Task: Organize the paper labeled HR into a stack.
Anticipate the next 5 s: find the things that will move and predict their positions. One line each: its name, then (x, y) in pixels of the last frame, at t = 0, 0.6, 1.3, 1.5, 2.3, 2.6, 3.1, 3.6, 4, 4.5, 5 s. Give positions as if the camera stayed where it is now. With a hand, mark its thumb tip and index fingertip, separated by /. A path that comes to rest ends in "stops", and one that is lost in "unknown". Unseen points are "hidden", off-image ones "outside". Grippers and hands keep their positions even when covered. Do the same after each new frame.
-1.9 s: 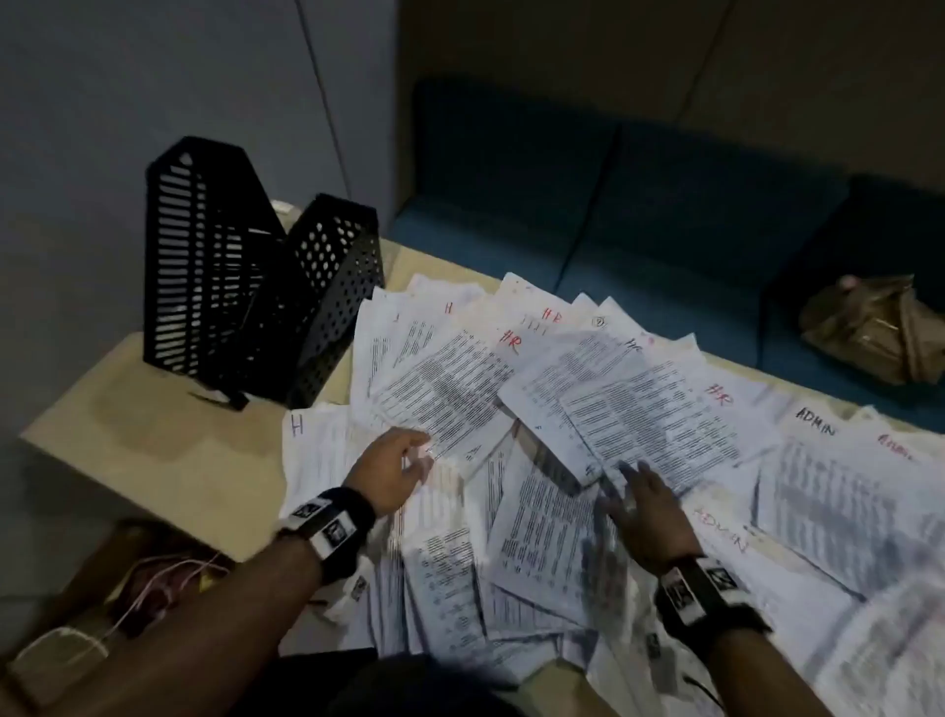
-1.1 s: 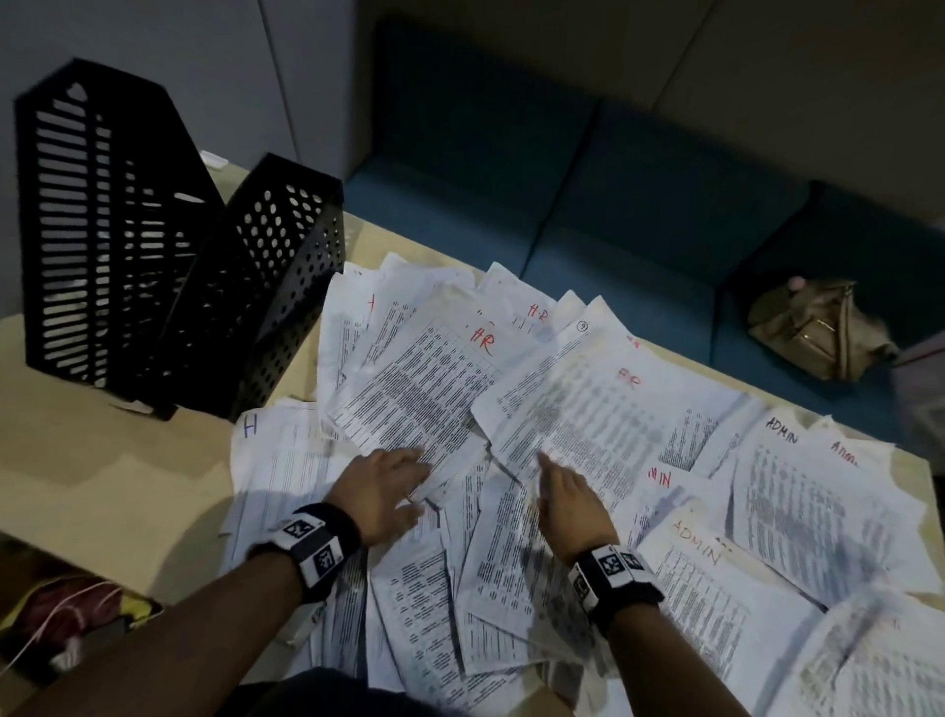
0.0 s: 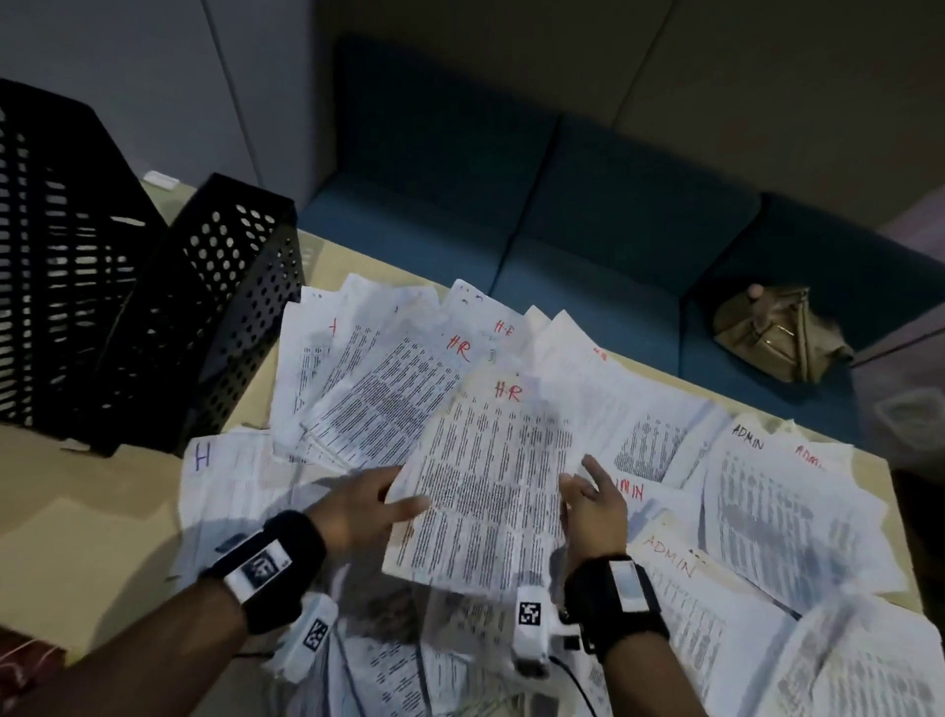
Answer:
HR paper stack: (484, 480) (337, 481) (312, 496) (351, 486) (404, 542) (392, 568) (394, 604) (386, 611) (385, 597) (390, 595) (372, 552)
printed sheets marked HR in red: (396, 392) (449, 385) (610, 356) (530, 426) hidden hidden hidden hidden hidden hidden hidden
printed sheets marked H.R in red: (487, 618) (487, 618) (487, 618) (487, 618) (487, 618) (487, 618) (538, 531) (491, 529) (524, 523) (555, 452) (494, 463)
left hand: (434, 500)/(425, 481) (298, 470)/(281, 473) (266, 494)/(259, 500) (321, 463)/(307, 467) (392, 475)/(370, 423) (407, 483)/(391, 403) (381, 517)/(381, 481) (347, 519)/(361, 496) (355, 502)/(356, 494) (364, 470)/(372, 454) (371, 438)/(372, 427)
right hand: (556, 479)/(571, 463) (475, 441)/(500, 436) (628, 401)/(646, 405) (565, 442)/(592, 442) (475, 465)/(508, 446) (455, 475)/(483, 437) (569, 522)/(630, 516) (522, 520)/(551, 509) (586, 480)/(585, 473) (615, 425)/(614, 463) (560, 455)/(561, 454)

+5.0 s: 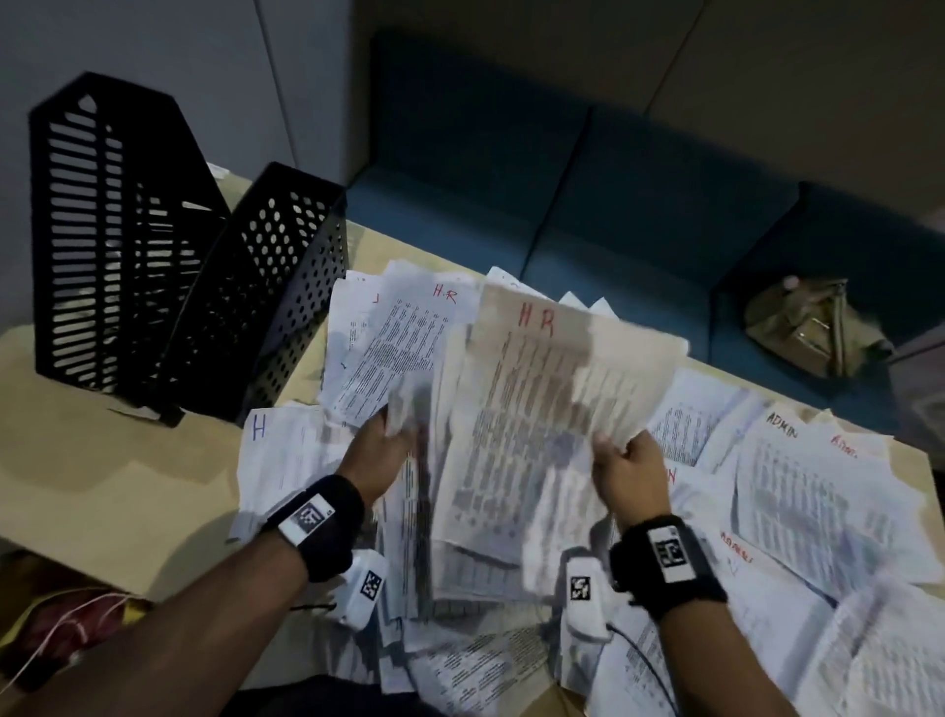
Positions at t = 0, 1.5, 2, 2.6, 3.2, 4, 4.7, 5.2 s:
HR paper stack: (421, 517) (443, 546) (442, 550) (446, 533) (443, 570) (529, 474) (541, 496) (544, 493)
faintly printed HR sheets: hidden (599, 393) (655, 353) (452, 481) hidden hidden hidden hidden
printed sheets marked H-R in red: (406, 347) (406, 347) (406, 347) (406, 347) (406, 347) (408, 351) (439, 396) (421, 378)
left hand: (419, 412)/(417, 404) (404, 453)/(416, 439) (390, 460)/(409, 444) (393, 405)/(406, 403) (442, 470)/(435, 424) (386, 398)/(359, 363) (406, 399)/(395, 405) (366, 395)/(355, 363)
right hand: (599, 433)/(600, 432) (581, 452)/(639, 452) (673, 415)/(672, 411) (494, 534)/(505, 503) (428, 445)/(448, 406) (578, 461)/(585, 464) (595, 509)/(606, 514) (602, 508)/(609, 516)

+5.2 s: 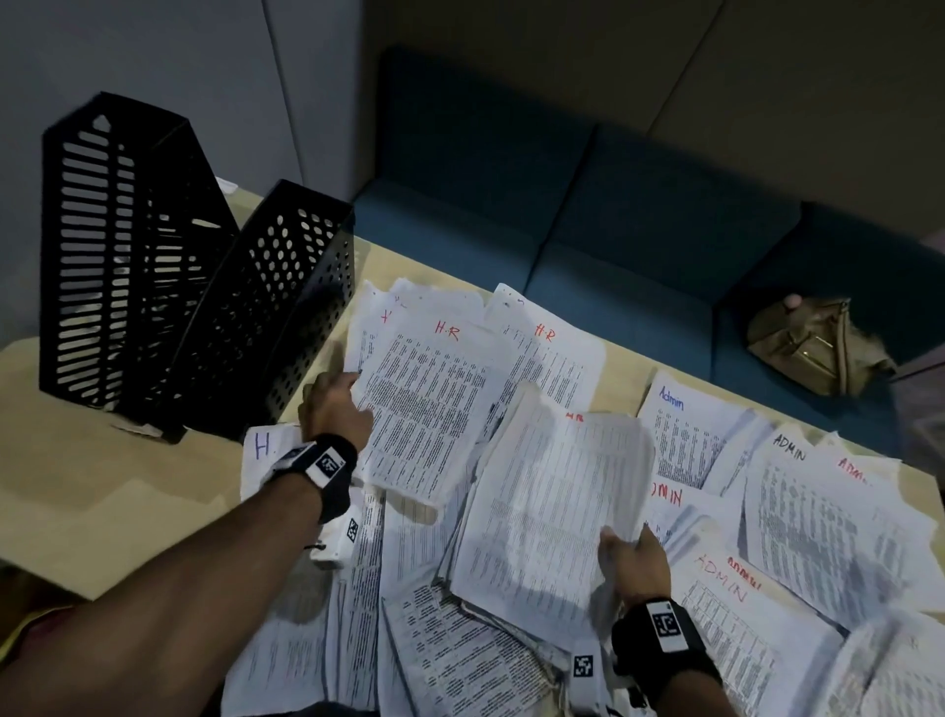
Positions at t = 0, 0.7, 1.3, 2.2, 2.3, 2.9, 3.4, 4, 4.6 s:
HR paper stack: (549, 514) (551, 516) (571, 539) (488, 563) (492, 563) (456, 582) (455, 591) (553, 490) (578, 499)
printed sheets marked H-R in red: (428, 399) (417, 393) (529, 480) hidden hidden hidden hidden hidden hidden
printed sheets with small HR label: hidden hidden (420, 361) (420, 361) (420, 361) (420, 361) (420, 361) (418, 360) (430, 344)
left hand: (370, 413)/(360, 380) (348, 353)/(354, 353) (435, 456)/(451, 388) (471, 468)/(454, 430) (464, 457)/(461, 446) (474, 454)/(480, 436) (459, 467)/(466, 461) (382, 415)/(333, 385) (384, 376)/(360, 351)
right hand: (608, 531)/(615, 539) (610, 531)/(618, 538) (606, 519)/(601, 507) (564, 491)/(565, 522) (575, 487)/(575, 530) (556, 468)/(555, 458) (541, 484)/(538, 473) (617, 501)/(635, 494) (646, 508)/(650, 502)

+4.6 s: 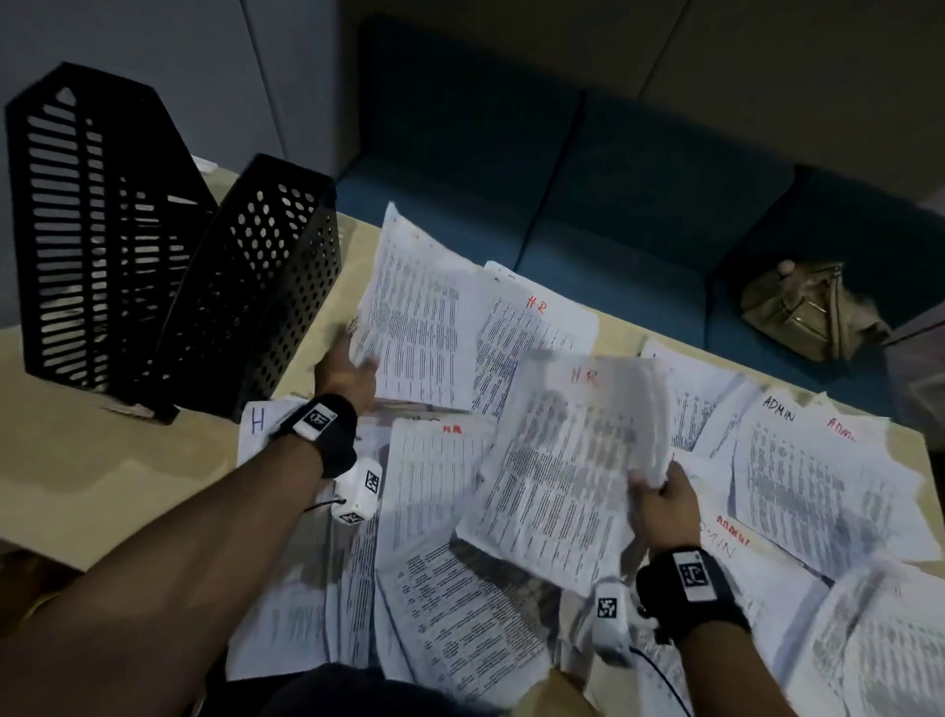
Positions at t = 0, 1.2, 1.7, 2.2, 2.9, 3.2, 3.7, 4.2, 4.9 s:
HR paper stack: (569, 466) (601, 466) (570, 540) (564, 539) (490, 516) (494, 522) (498, 519) (518, 492) (557, 481)
printed sheets with small HR label: (418, 318) (472, 324) (564, 399) (502, 459) hidden hidden hidden hidden hidden
left hand: (372, 352)/(348, 328) (373, 291)/(383, 295) (498, 372)/(460, 268) (447, 444)/(432, 356) (445, 450)/(444, 405) (440, 450)/(446, 416) (435, 483)/(449, 444) (492, 455)/(475, 423) (485, 452)/(488, 451)
right hand: (635, 471)/(639, 466) (666, 495)/(665, 489) (596, 483)/(595, 472) (595, 482)/(574, 480) (571, 482)/(578, 484) (555, 500)/(561, 501) (565, 478)/(576, 484) (588, 478)/(588, 467) (623, 472)/(628, 474)

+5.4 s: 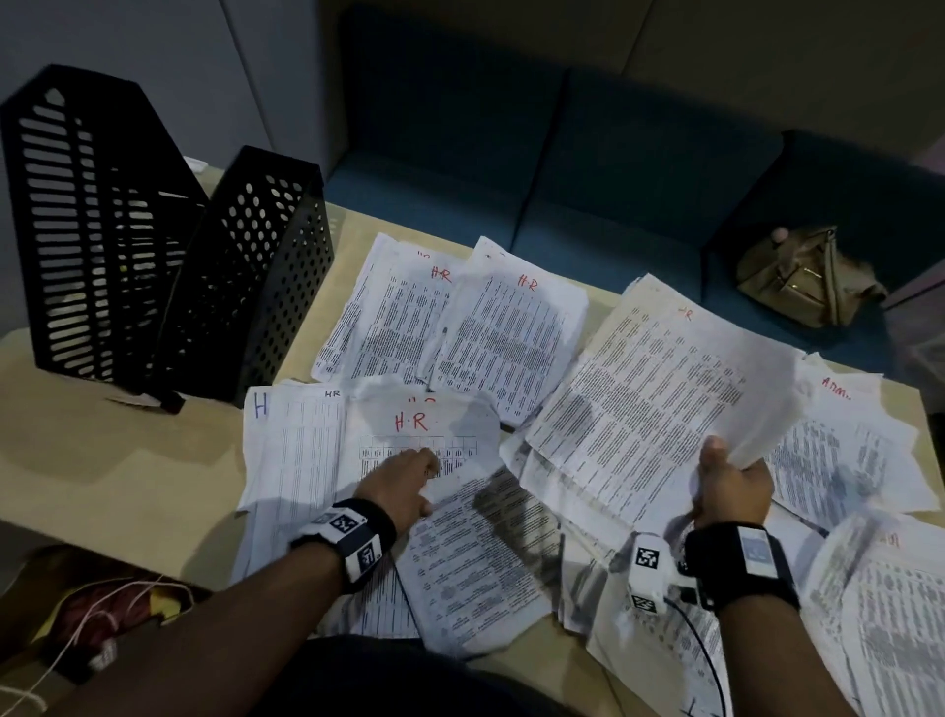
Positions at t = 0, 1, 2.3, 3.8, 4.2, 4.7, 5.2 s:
HR paper stack: (650, 411) (597, 431) (561, 442) (479, 532) (477, 533) (478, 539) (487, 491)
bunch of printed HR sheets: (458, 540) (421, 533) (383, 333) hidden hidden hidden hidden
left hand: (421, 498)/(436, 473) (415, 482)/(413, 449) (317, 300)/(311, 285) (471, 433)/(460, 404) (466, 432)/(468, 389) (466, 421)/(461, 400) (428, 398)/(426, 375)
right hand: (709, 437)/(711, 440) (653, 444)/(655, 451) (603, 434)/(607, 442) (539, 429)/(549, 406) (541, 426)/(562, 387) (552, 419)/(565, 406) (542, 447)/(550, 436)

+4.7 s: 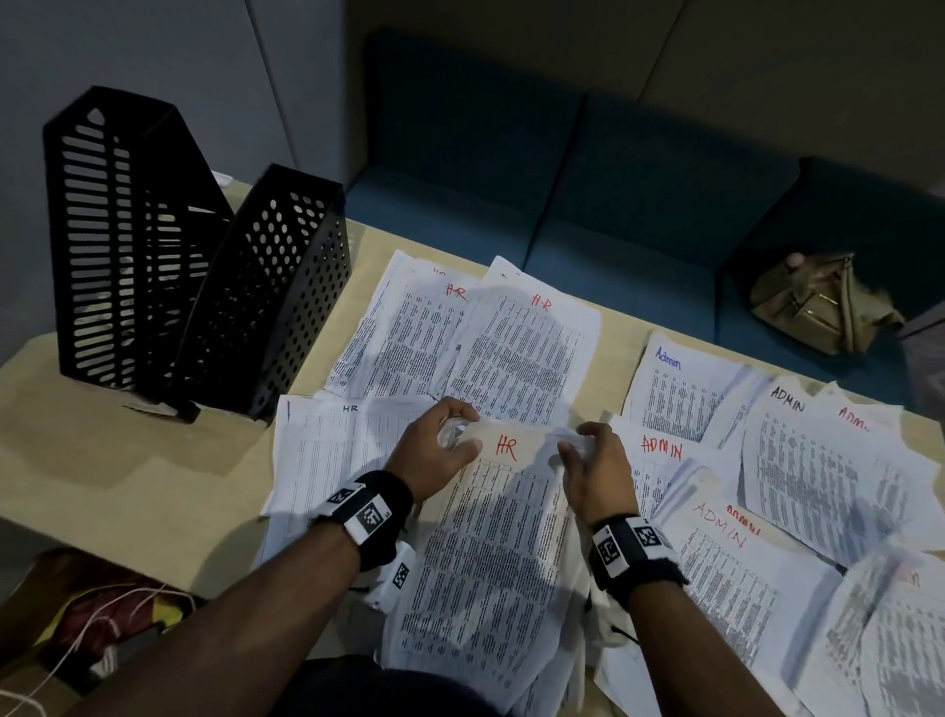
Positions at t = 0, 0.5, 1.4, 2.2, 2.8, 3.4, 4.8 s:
HR paper stack: (487, 562) (497, 513) (528, 498) (475, 496) (461, 545) (481, 505) (597, 435)
sheets marked HR in dark ink: (325, 466) (325, 466) (349, 519) hidden hidden hidden hidden
printed sheets marked H-R in red: (520, 352) (520, 352) (520, 352) (520, 352) (520, 352) (520, 352) (493, 329)
left hand: (479, 441)/(474, 421) (441, 417)/(440, 393) (316, 445)/(317, 453) (428, 423)/(409, 408) (444, 447)/(454, 394) (436, 408)/(432, 388) (418, 374)/(405, 349)
right hand: (564, 442)/(578, 429) (554, 470)/(562, 459) (582, 475)/(595, 468) (541, 437)/(533, 431) (531, 437)/(569, 397) (536, 454)/(554, 452) (634, 446)/(644, 433)

